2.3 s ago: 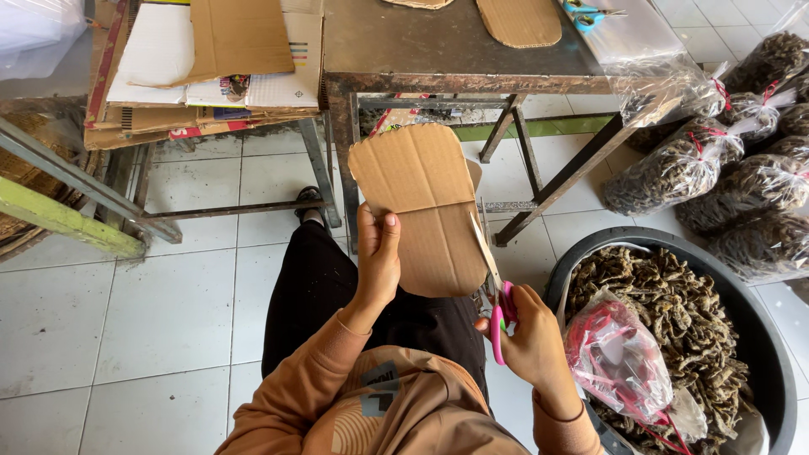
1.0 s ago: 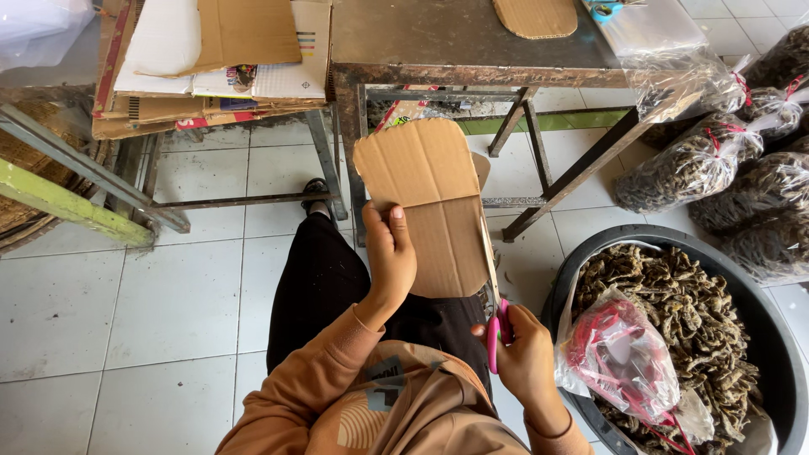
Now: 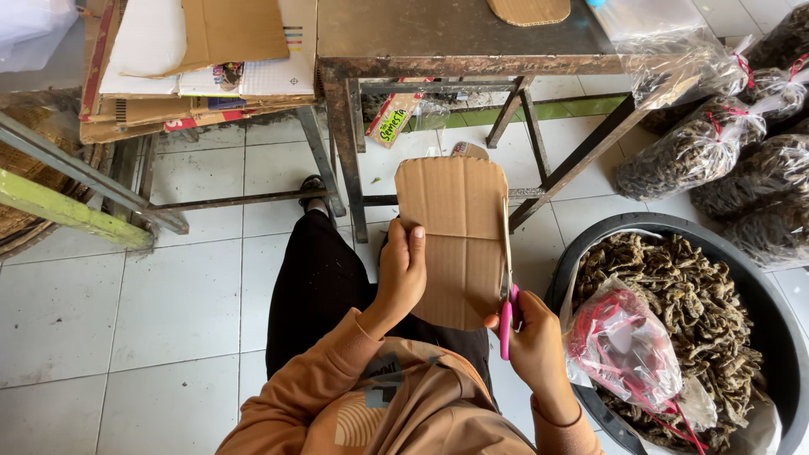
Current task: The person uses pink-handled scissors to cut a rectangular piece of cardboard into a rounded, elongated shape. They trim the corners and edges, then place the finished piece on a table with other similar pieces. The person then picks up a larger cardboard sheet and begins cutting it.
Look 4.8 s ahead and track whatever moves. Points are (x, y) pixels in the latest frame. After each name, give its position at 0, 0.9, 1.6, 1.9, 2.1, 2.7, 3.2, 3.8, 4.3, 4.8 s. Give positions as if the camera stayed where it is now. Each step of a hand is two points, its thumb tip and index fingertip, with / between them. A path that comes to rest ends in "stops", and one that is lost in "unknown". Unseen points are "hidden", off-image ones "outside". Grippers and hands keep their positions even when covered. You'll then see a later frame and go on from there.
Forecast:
pink-handled scissors: (508, 291) (516, 297) (564, 279) (529, 255) (524, 258) (545, 252) (526, 261) (582, 237) (521, 282) (508, 304)
rounded cardboard piece: (453, 240) (467, 258) (478, 284) (454, 227) (435, 197) (436, 207) (439, 218) (439, 225) (449, 237) (437, 226)
left hand: (421, 229)/(419, 236) (430, 246)/(426, 255) (430, 246)/(460, 262) (472, 295)/(468, 260) (416, 240)/(427, 236) (400, 232)/(406, 237) (419, 236)/(414, 224) (415, 240)/(414, 237) (414, 237)/(419, 244) (406, 232)/(409, 238)
right hand: (483, 312)/(510, 315) (489, 310)/(508, 313) (522, 289)/(528, 284) (501, 255)/(497, 257) (502, 259)/(496, 261) (516, 263)/(512, 260) (493, 276)/(505, 262) (544, 244)/(544, 244) (494, 316)/(504, 283) (484, 336)/(503, 319)

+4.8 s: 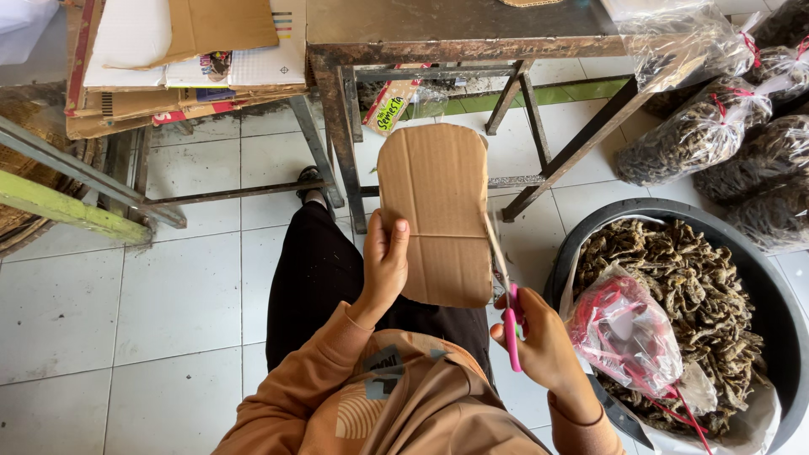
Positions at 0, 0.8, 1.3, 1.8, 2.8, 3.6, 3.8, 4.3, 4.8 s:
pink-handled scissors: (508, 293) (522, 287) (500, 303) (490, 303) (514, 295) (513, 297) (515, 300) (515, 296) (532, 251)
rounded cardboard piece: (435, 215) (424, 211) (408, 206) (402, 208) (433, 181) (450, 187) (462, 205) (468, 223) (458, 96)
left hand: (403, 222)/(407, 228) (391, 226)/(397, 230) (377, 224)/(384, 221) (373, 236)/(379, 225) (410, 204)/(404, 198) (425, 205)/(414, 194) (434, 214)/(425, 202) (439, 222)/(437, 214) (417, 94)/(423, 105)
right hand: (484, 326)/(503, 308) (527, 315)/(495, 311) (476, 337)/(511, 327) (464, 334)/(486, 318) (480, 324)/(507, 315) (483, 323)/(506, 323) (484, 318)/(505, 320) (485, 324)/(508, 309) (551, 267)/(506, 276)

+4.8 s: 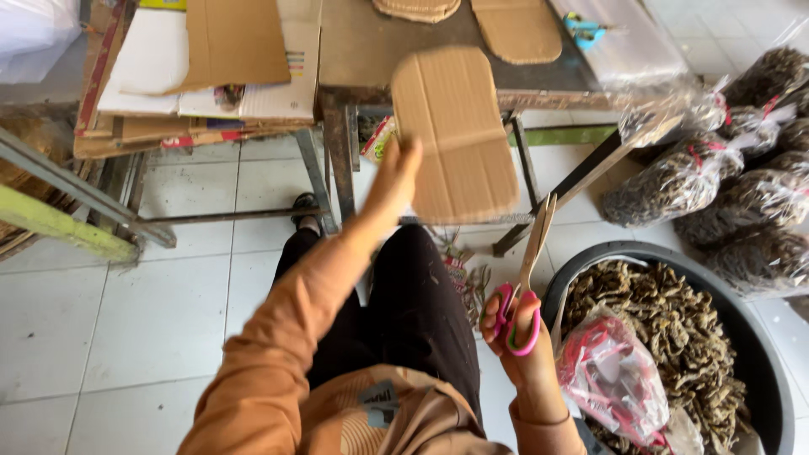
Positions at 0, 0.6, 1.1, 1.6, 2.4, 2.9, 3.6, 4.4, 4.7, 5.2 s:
pink-handled scissors: (522, 288) (522, 297) (485, 275) (471, 279) (517, 265) (523, 267) (453, 335) (455, 342) (451, 336) (458, 339)
rounded cardboard piece: (455, 136) outside outside stops
larger brown cardboard sheet: (235, 40) (235, 40) (235, 40) (219, 35) (331, 230) (357, 204) (331, 153) (356, 158) (378, 156) (397, 168)
left hand: (417, 136)/(422, 145) outside (244, 48)/(166, 15) outside (332, 129)/(299, 133) (350, 254)/(351, 233) (295, 190)/(292, 185) (315, 188)/(297, 170) (336, 193)/(312, 173) (357, 199)/(329, 179)
right hand: (540, 305)/(497, 311) (522, 297)/(498, 311) (475, 281)/(466, 291) (459, 291)/(452, 298) (468, 285)/(480, 275) (491, 274)/(493, 272) (448, 372)/(444, 351) (445, 371)/(442, 366) (452, 367)/(436, 359) (451, 348)/(440, 353)

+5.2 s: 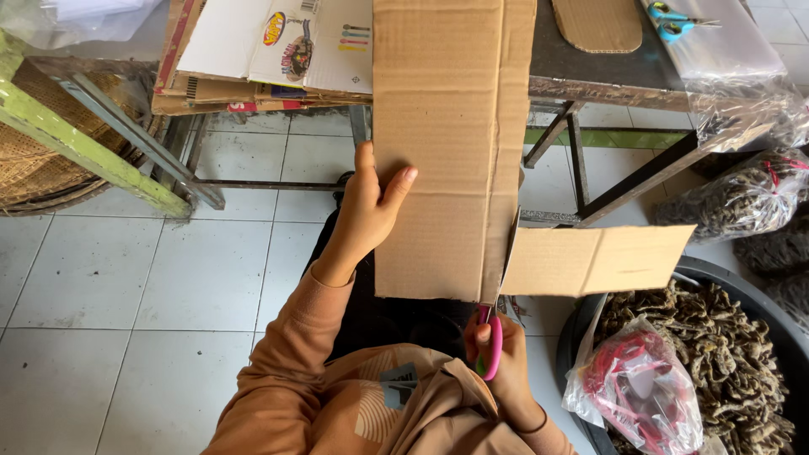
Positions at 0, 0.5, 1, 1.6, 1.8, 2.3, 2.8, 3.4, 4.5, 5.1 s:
pink-handled scissors: (490, 321) (495, 311) (601, 270) (638, 225) (665, 191) (635, 171) (588, 214) (581, 235) (578, 248) (630, 345)
rounded cardboard piece: outside outside outside outside outside outside (498, 184) (505, 211) (452, 183) (418, 211)
larger brown cardboard sheet: (449, 145) (456, 155) (522, 191) (656, 95) (682, 62) (648, 52) (562, 67) (530, 87) (453, 62) (523, 138)
left hand: (410, 169)/(385, 146) (418, 185)/(401, 162) (478, 162)/(468, 165) outside outside outside (438, 213)/(427, 207) (458, 217)/(451, 200) (420, 198)/(414, 178) (389, 208)/(386, 179)
right hand: (484, 328)/(469, 333) (487, 317)/(474, 337) (554, 280)/(556, 273) (583, 227)/(594, 211) (607, 193)/(619, 193) (582, 177)/(598, 177) (542, 224)/(554, 223) (524, 244)/(540, 226) (556, 270)/(534, 250) (630, 381)/(602, 344)

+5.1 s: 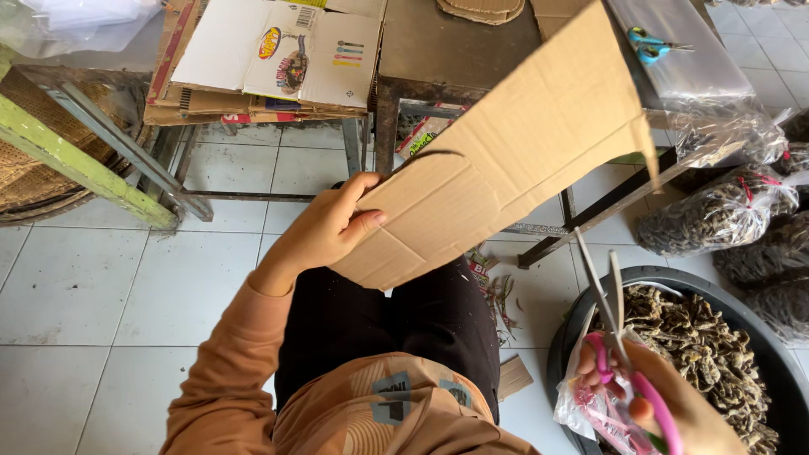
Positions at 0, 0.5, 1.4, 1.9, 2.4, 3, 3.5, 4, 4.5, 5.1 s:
pink-handled scissors: (618, 351) (557, 348) (539, 346) (534, 342) (529, 338) (522, 339) (494, 321) (529, 278) (596, 283) (574, 320)
rounded cardboard piece: (411, 221) (405, 242) (416, 271) (413, 272) (421, 284) (423, 298) (407, 306) (471, 238) (448, 39) (460, 44)
larger brown cardboard sheet: (512, 152) (528, 183) (543, 241) (537, 238) (541, 259) (504, 305) (426, 353) (521, 245) (532, 232) (520, 269)
left hand: (383, 218)/(380, 190) (379, 222)/(395, 190) (395, 251)/(410, 218) (395, 251)/(410, 216) (409, 260)/(427, 231) (419, 274)/(439, 251) (406, 287)/(420, 270) (442, 229)/(440, 217) (423, 12)/outside (487, 267)/(482, 254)
right hand: (619, 386)/(592, 351) (560, 387)/(543, 358) (534, 386)/(528, 370) (515, 370)/(525, 376) (511, 356)/(514, 363) (508, 351)/(510, 359) (492, 318)/(482, 322) (490, 294)/(500, 286) (546, 291)/(556, 283) (542, 330)/(544, 325)

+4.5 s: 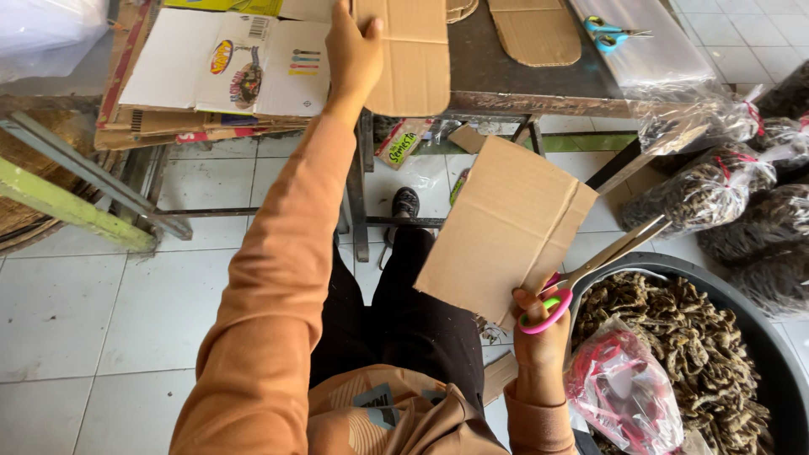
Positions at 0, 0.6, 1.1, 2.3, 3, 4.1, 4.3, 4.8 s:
pink-handled scissors: (569, 282) (552, 320) (497, 315) (497, 324) (492, 326) (540, 287) (483, 322) (485, 328)
larger brown cardboard sheet: (503, 234) (495, 272) (435, 264) (433, 277) (418, 267) (422, 190) (409, 190) (412, 193)
left hand: (375, 18)/outside (460, 273)/(455, 260) (380, 253)/(376, 255) (385, 264)/(376, 253) (386, 246)/(377, 222) (398, 228)/(392, 232) (401, 248)/(386, 231) (400, 258)/(381, 226)
right hand: (521, 294)/(531, 285) (521, 332)/(523, 326) (467, 349)/(471, 339) (479, 344)/(480, 330) (476, 344)/(476, 335) (541, 295)/(503, 282) (471, 347)/(464, 322) (480, 357)/(471, 346)

